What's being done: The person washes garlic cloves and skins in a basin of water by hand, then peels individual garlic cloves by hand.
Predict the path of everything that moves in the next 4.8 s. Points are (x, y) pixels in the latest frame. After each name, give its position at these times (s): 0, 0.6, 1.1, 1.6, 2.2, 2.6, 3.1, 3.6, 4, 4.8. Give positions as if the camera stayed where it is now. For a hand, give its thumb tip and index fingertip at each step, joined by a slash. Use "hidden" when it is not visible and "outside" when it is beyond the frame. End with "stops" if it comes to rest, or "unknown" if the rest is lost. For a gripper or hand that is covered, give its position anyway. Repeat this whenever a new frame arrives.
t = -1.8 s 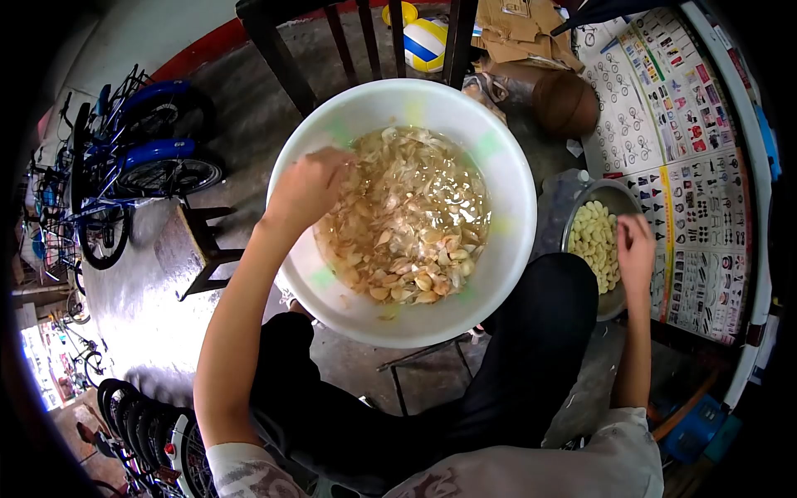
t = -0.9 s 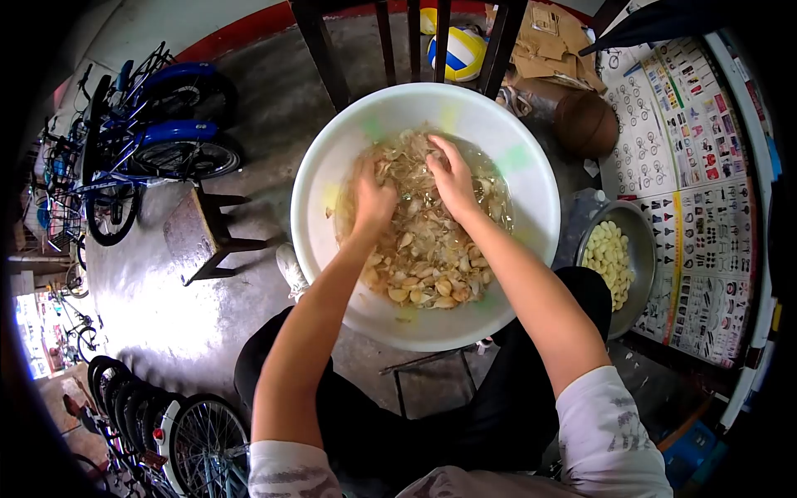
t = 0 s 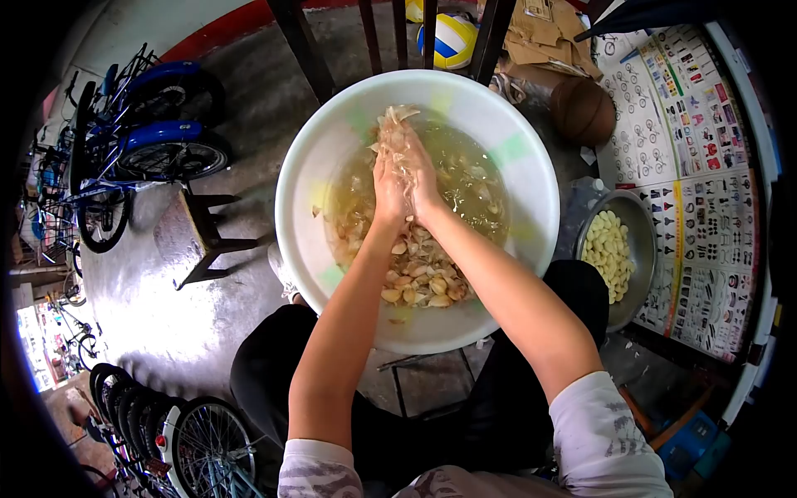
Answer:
handful of wet garlic skins and cloves: (401, 152) (384, 153) (389, 160) (391, 170) (424, 165) (432, 166) (432, 168) (453, 157) (465, 153) (485, 141)
left hand: (387, 154)/(395, 141) (344, 123)/(372, 114) (327, 120)/(364, 110) (322, 131)/(351, 119) (304, 121)/(339, 115) (333, 131)/(347, 137) (322, 124)/(336, 142) (363, 131)/(356, 136) (400, 168)/(403, 144) (424, 162)/(427, 144)
right hand: (409, 138)/(400, 121) (408, 120)/(383, 105) (425, 125)/(380, 123) (420, 129)/(381, 125) (463, 113)/(414, 97) (458, 114)/(411, 103) (453, 118)/(409, 110) (472, 113)/(435, 102) (482, 112)/(448, 101) (500, 100)/(465, 90)

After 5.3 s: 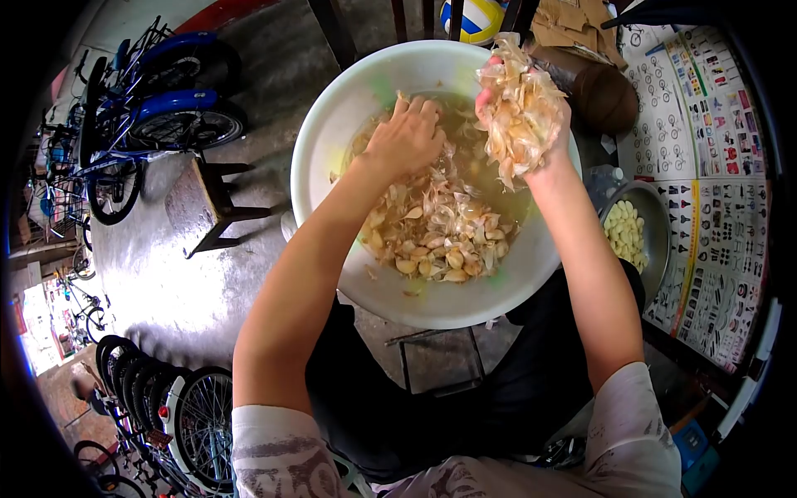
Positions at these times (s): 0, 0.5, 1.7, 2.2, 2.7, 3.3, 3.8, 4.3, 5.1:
handful of wet garlic skins and cloves: (521, 112) (520, 113) (511, 115) (514, 116) (501, 118) (485, 128) (476, 136) (477, 141) (480, 134)
left hand: (438, 136)/(431, 109) (489, 201)/(486, 180) (405, 105)/(413, 105) (392, 139)/(397, 123) (386, 123)/(390, 112) (389, 125)/(408, 103) (394, 107)/(392, 89) (429, 113)/(427, 100) (447, 233)/(453, 223)
right hand: (535, 72)/(503, 56) (535, 71)/(497, 57) (524, 76)/(491, 64) (524, 75)/(491, 63) (514, 77)/(479, 66) (490, 85)/(446, 74) (477, 91)/(438, 83) (470, 96)/(435, 88) (479, 93)/(445, 88)

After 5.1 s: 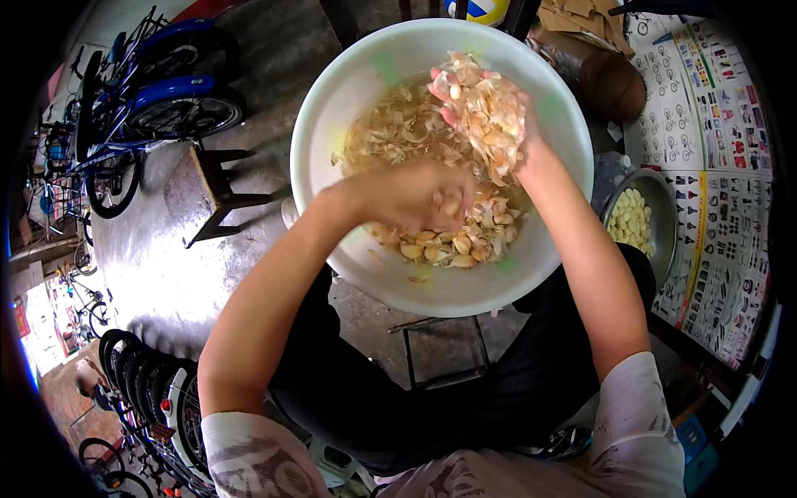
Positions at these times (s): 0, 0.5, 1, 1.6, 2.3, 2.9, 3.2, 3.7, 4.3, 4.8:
handful of wet garlic skins and cloves: (488, 115) (488, 118) (480, 125) (481, 128) (479, 134) (478, 133) (478, 131) (485, 126) (479, 146) (473, 141)
pale garlic clove: (455, 91) (450, 94) (432, 98) (409, 104) hidden hidden hidden hidden hidden hidden
left hand: (456, 217)/(461, 206) (424, 127)/(424, 107) (428, 114)/(432, 98) (424, 112)/(425, 99) (412, 111)/(426, 93) (440, 94)/(418, 71) (395, 71)/(406, 69) (457, 267)/(470, 257) (428, 116)/(447, 98) (388, 98)/(399, 77)
right hand: (488, 72)/(452, 66) (482, 75)/(447, 69) (468, 86)/(442, 80) (469, 86)/(438, 78) (465, 89)/(433, 84) (466, 87)/(427, 86) (470, 82)/(430, 81) (482, 76)/(439, 76) (481, 78)/(431, 93) (479, 74)/(416, 89)

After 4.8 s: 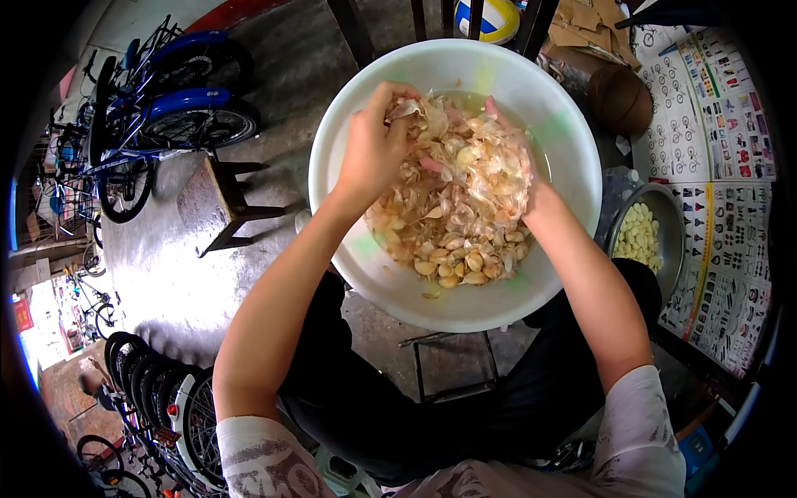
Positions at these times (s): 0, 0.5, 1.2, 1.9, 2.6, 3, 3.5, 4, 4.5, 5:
left hand: (404, 119)/(415, 99) (375, 90)/(382, 99) (451, 144)/(454, 135) (469, 258)/(469, 249) (450, 174)/(460, 146) (448, 159)/(457, 131) (436, 150)/(447, 133) (429, 143)/(434, 127) (438, 131)/(435, 126) (450, 166)/(444, 149)

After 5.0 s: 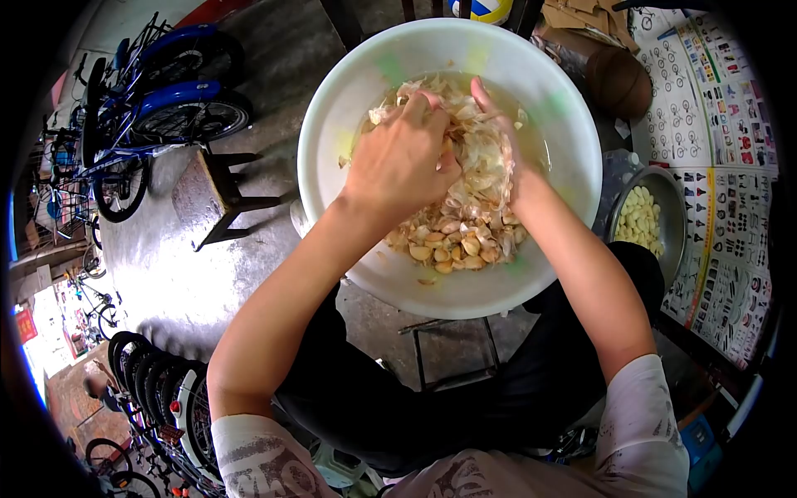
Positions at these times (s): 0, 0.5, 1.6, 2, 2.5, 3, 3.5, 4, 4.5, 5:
handful of wet garlic skins and cloves: (474, 152) (470, 149) (484, 132) (481, 131) (476, 134) (455, 130) (446, 139) (449, 133) (461, 152) (445, 149)
left hand: (442, 146)/(435, 129) (383, 75)/(399, 97) (462, 264)/(471, 247) (465, 267)/(483, 242) (463, 162)/(461, 101) (426, 115)/(431, 90) (415, 112)/(425, 107) (385, 106)/(400, 81) (366, 88)/(371, 77) (423, 145)/(433, 114)
right hand: (477, 77)/(418, 94) (477, 78)/(412, 93) (499, 67)/(433, 66) (495, 67)/(428, 68) (482, 71)/(421, 79) (468, 104)/(430, 106) (481, 101)/(435, 117) (485, 99)/(438, 109) (479, 101)/(436, 105) (472, 102)/(438, 108)

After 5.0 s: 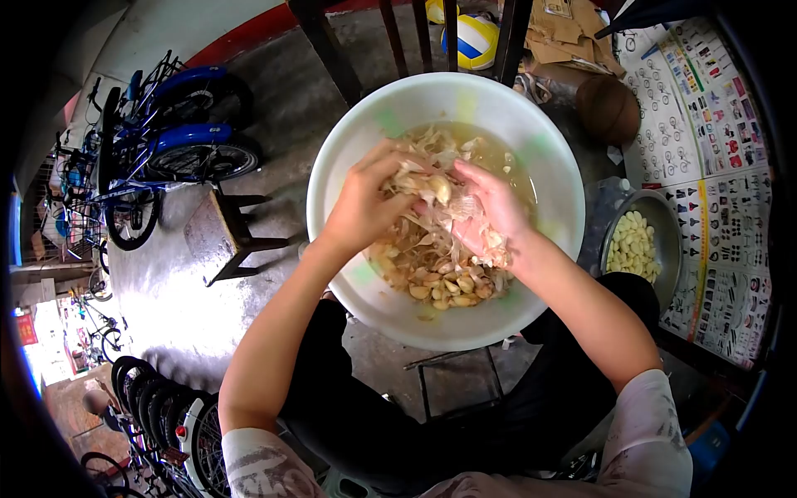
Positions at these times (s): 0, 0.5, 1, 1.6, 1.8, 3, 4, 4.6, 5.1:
handful of wet garlic skins and cloves: (433, 202) (416, 194) (429, 221) stops
pale garlic clove: (441, 189) (441, 174) (452, 135) (463, 170) (431, 173) (406, 165) (411, 156) (409, 157) (389, 140)
left hand: (416, 196)/(424, 168) (376, 155)/(365, 124) (404, 177)/(405, 150) (405, 187)/(404, 162) (424, 185)/(418, 157) (405, 172)/(413, 157) (414, 169)/(410, 156) (414, 170)/(408, 155) (376, 140)/(380, 127)
right hand: (458, 155)/(429, 161) (436, 181)/(418, 170) (453, 156)/(452, 140) (465, 190)/(456, 171) (436, 184)/(429, 151) (419, 160)/(419, 154) (419, 154)/(416, 142) (419, 154)/(423, 150) (438, 158)/(430, 152)

